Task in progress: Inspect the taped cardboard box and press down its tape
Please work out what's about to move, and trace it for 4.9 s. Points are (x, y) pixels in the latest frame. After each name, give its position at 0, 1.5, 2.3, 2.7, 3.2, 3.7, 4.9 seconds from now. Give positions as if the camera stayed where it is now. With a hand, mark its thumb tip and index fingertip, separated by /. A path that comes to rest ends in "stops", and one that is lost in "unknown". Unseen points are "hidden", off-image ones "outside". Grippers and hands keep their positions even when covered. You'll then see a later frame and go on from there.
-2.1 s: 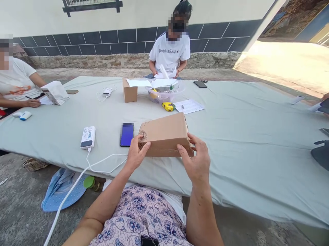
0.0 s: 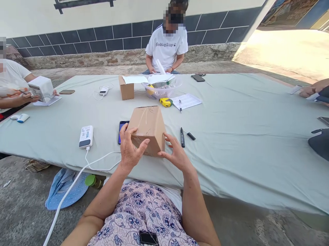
taped brown cardboard box: (148, 130) (161, 139) (158, 142) (157, 142) (163, 138) (162, 138) (159, 139)
left hand: (147, 139)/(136, 129) (140, 135)/(131, 126) (174, 167)/(173, 138) (170, 158)/(175, 137) (149, 141)/(149, 132) (142, 136)/(140, 131) (169, 151)/(165, 137)
right hand: (157, 151)/(162, 133) (175, 160)/(189, 126) (170, 162)/(185, 130) (171, 162)/(185, 131) (174, 156)/(190, 128) (173, 156)/(189, 127) (170, 158)/(188, 128)

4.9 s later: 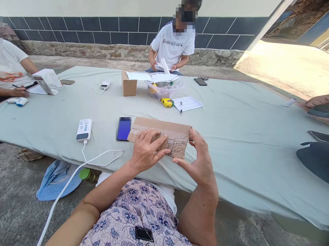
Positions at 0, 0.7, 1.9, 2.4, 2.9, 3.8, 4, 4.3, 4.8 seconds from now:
taped brown cardboard box: (160, 137) (158, 137) (154, 136) (166, 135) (161, 142) (159, 147) (162, 147) (163, 147) (162, 144)
left hand: (170, 150)/(166, 136) (172, 157)/(175, 140) (154, 150)/(158, 135) (147, 146)/(145, 127) (141, 137)/(140, 124) (138, 132)/(141, 127) (143, 135)/(145, 125) (146, 150)/(145, 127) (144, 145)/(144, 128)
right hand: (170, 157)/(190, 129) (169, 157)/(189, 128) (184, 136)/(181, 134) (195, 139)/(191, 128) (183, 148)/(187, 127) (182, 140)/(181, 128) (187, 137)/(183, 130) (190, 135)/(184, 131) (183, 137)/(183, 127)

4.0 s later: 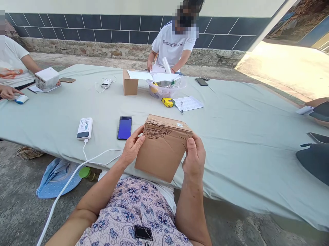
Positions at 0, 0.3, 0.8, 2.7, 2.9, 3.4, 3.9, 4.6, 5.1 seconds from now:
taped brown cardboard box: (163, 147) (164, 146) (163, 144) (159, 122) (158, 122) (158, 124) (159, 129) (170, 135) (176, 144)
left hand: (145, 135)/(147, 125) (147, 150)/(147, 127) (145, 144)/(145, 128) (152, 141)/(140, 122) (153, 142)/(138, 122) (144, 137)/(140, 123) (138, 130)/(143, 126) (134, 132)/(147, 136) (137, 134)/(148, 140)
right hand: (189, 137)/(185, 130) (192, 136)/(186, 131) (185, 137)/(184, 127) (164, 140)/(180, 129) (163, 140)/(176, 128) (175, 142)/(178, 129) (176, 145)/(178, 133) (191, 147)/(205, 130) (223, 143)/(213, 142)

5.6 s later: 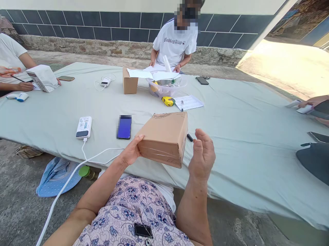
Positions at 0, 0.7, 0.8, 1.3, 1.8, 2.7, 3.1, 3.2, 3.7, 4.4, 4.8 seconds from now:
taped brown cardboard box: (163, 138) (159, 136) (158, 136) (159, 139) (162, 140) (154, 136) (157, 133) (163, 135) (169, 144) (157, 138) (159, 136)
left hand: (143, 133)/(149, 131) (152, 139)/(146, 125) (150, 137)/(144, 124) (145, 134)/(146, 125) (152, 142)/(145, 125) (140, 132)/(133, 121) (142, 134)/(135, 124) (146, 138)/(140, 131) (158, 151)/(153, 143) (146, 139)/(144, 127) (143, 135)/(140, 130)
right hand: (195, 140)/(197, 130) (165, 142)/(171, 132) (167, 142)/(171, 131) (178, 140)/(173, 131) (171, 141)/(176, 132) (168, 145)/(177, 128) (176, 139)/(178, 129) (183, 138)/(185, 130) (184, 141)/(184, 130) (171, 143)/(174, 129) (177, 139)/(178, 131)

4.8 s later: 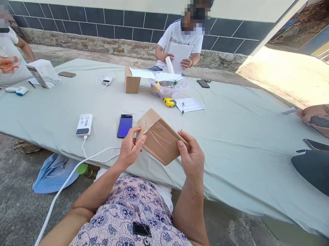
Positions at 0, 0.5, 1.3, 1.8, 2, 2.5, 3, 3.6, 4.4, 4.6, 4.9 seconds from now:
taped brown cardboard box: (161, 137) (168, 145) (166, 141) (166, 140) (166, 140) (166, 140) (166, 141) (166, 140) (165, 139) stops
black marker pen: hidden hidden hidden hidden hidden (193, 138) (187, 149) (200, 153) (188, 136) hidden hidden
left hand: (145, 135)/(142, 130) (152, 143)/(148, 128) (153, 143)/(147, 124) (151, 141)/(145, 124) unknown
right hand: (180, 140)/(180, 132) (195, 139)/(187, 134) (190, 138)/(186, 129) (178, 139)/(176, 136) (178, 144)/(176, 142) (187, 137)/(188, 134) (181, 155)/(184, 145) (198, 156)/(194, 147) (184, 139)/(182, 135) (176, 143)/(174, 142) (175, 142)/(174, 139)

